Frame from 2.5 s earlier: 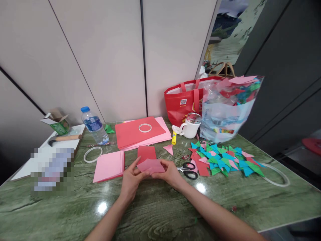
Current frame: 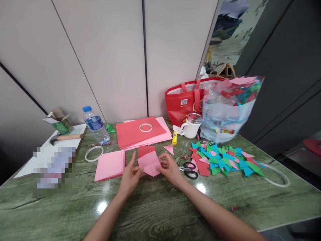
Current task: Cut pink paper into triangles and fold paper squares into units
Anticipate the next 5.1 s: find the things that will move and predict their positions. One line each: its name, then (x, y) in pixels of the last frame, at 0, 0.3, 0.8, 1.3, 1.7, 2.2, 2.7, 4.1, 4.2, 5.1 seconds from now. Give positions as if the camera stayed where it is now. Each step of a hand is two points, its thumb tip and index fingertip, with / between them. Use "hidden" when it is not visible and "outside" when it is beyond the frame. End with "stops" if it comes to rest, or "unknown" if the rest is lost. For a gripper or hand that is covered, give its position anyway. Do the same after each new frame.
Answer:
left hand: (146, 167)/(134, 153) (147, 166)/(137, 149) (151, 171)/(153, 163) (147, 168)/(146, 157) (152, 172)/(151, 160) (154, 173)/(152, 161) (153, 171)/(152, 162) (153, 173)/(151, 162) (154, 174)/(152, 162) (150, 171)/(149, 161)
right hand: (156, 167)/(158, 160) (156, 168)/(153, 165) (155, 166)/(154, 163) (154, 173)/(151, 169) (154, 168)/(157, 166) (153, 168)/(159, 166) (153, 167)/(156, 168) (152, 173)/(151, 166) (154, 172)/(151, 166) (158, 163)/(159, 158)

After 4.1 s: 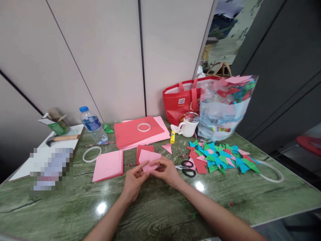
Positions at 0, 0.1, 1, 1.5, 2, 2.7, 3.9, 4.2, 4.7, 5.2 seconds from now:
left hand: (151, 173)/(149, 161) (152, 173)/(150, 161) (148, 171)/(147, 160) (144, 166)/(140, 152) (143, 165)/(142, 156) (146, 168)/(147, 158) (150, 171)/(148, 156) stops
right hand: (150, 172)/(149, 166) (152, 171)/(149, 166) (156, 162)/(157, 157) (156, 164)/(154, 161) (156, 171)/(148, 169) (150, 170)/(152, 169) (152, 167)/(150, 165) (152, 167)/(149, 166) (152, 167)/(149, 166) (150, 171)/(152, 168)

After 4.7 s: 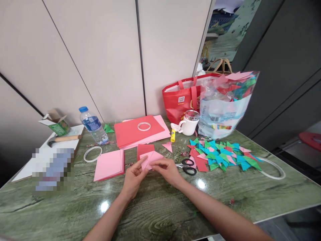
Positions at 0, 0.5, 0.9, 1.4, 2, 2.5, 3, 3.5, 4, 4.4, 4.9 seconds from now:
right hand: (153, 166)/(149, 165) (151, 170)/(153, 166) (154, 169)/(157, 162) (162, 159)/(160, 158) (157, 162)/(154, 161) (156, 171)/(149, 165) (151, 182)/(150, 173) (151, 169)/(157, 167) stops

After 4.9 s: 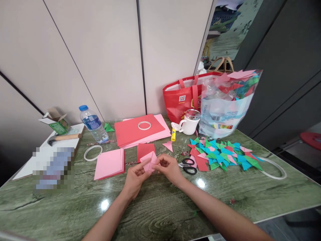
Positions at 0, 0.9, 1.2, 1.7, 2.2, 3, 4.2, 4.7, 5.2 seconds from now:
pink origami paper: (149, 162) (148, 161) (148, 160) (150, 168) (151, 168) (149, 161) (148, 159) (149, 160) (150, 163)
left hand: (153, 172)/(151, 159) (150, 169)/(148, 157) (150, 169)/(148, 156) (148, 165)/(151, 163) (149, 166)/(153, 165) (147, 170)/(151, 166) (150, 168)/(149, 165) (149, 166)/(144, 155) (150, 167)/(150, 162)
right hand: (152, 167)/(157, 166) (155, 165)/(153, 162) (156, 162)/(153, 163) (156, 164)/(152, 164) (154, 164)/(152, 159) (154, 168)/(152, 167) (151, 166)/(154, 167) (151, 166)/(156, 159) (150, 168)/(152, 168)

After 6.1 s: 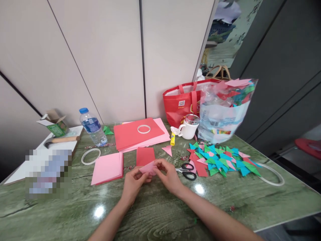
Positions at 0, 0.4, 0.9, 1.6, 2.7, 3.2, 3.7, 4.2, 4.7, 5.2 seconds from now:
pink origami paper: (148, 168) (150, 168) (150, 170) (148, 174) (146, 175) (147, 175) (149, 172) (148, 172) (149, 175) (151, 174)
left hand: (151, 172)/(150, 170) (152, 173)/(150, 170) (147, 169)/(144, 164) (149, 171)/(148, 174) (148, 169)/(145, 171) (148, 169)/(148, 172) (150, 171)/(150, 172) (149, 171)/(149, 170) (149, 172)/(150, 173) (150, 172)/(152, 174)
right hand: (155, 168)/(153, 165) (150, 176)/(150, 163) (150, 173)/(147, 171) (150, 174)/(151, 174) (149, 176)/(150, 176) (150, 175)/(146, 170) (151, 172)/(150, 170) (151, 173)/(149, 166) (151, 174)/(150, 174) (150, 176)/(151, 174)

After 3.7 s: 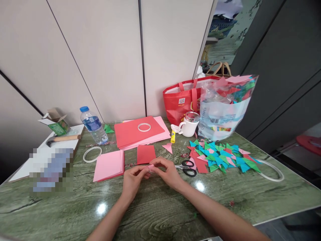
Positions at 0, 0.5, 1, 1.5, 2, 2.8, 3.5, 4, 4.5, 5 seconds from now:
pink origami paper: (149, 169) (149, 169) (150, 171) (152, 170) (150, 174) (147, 166) (161, 146) stops
left hand: (150, 168)/(150, 168) (149, 168)/(149, 167) (150, 169)/(151, 170) (151, 169)/(152, 171) (150, 170)/(150, 174) (142, 163)/(143, 163) (141, 167)/(146, 161) (143, 168)/(148, 163) stops
right hand: (151, 168)/(150, 167) (152, 170)/(149, 163) (151, 171)/(150, 171) (151, 173)/(151, 171) (149, 177)/(151, 175) (152, 167)/(154, 171) (167, 150)/(166, 152) (172, 146)/(172, 149) (170, 147)/(170, 149) (165, 151)/(163, 146)

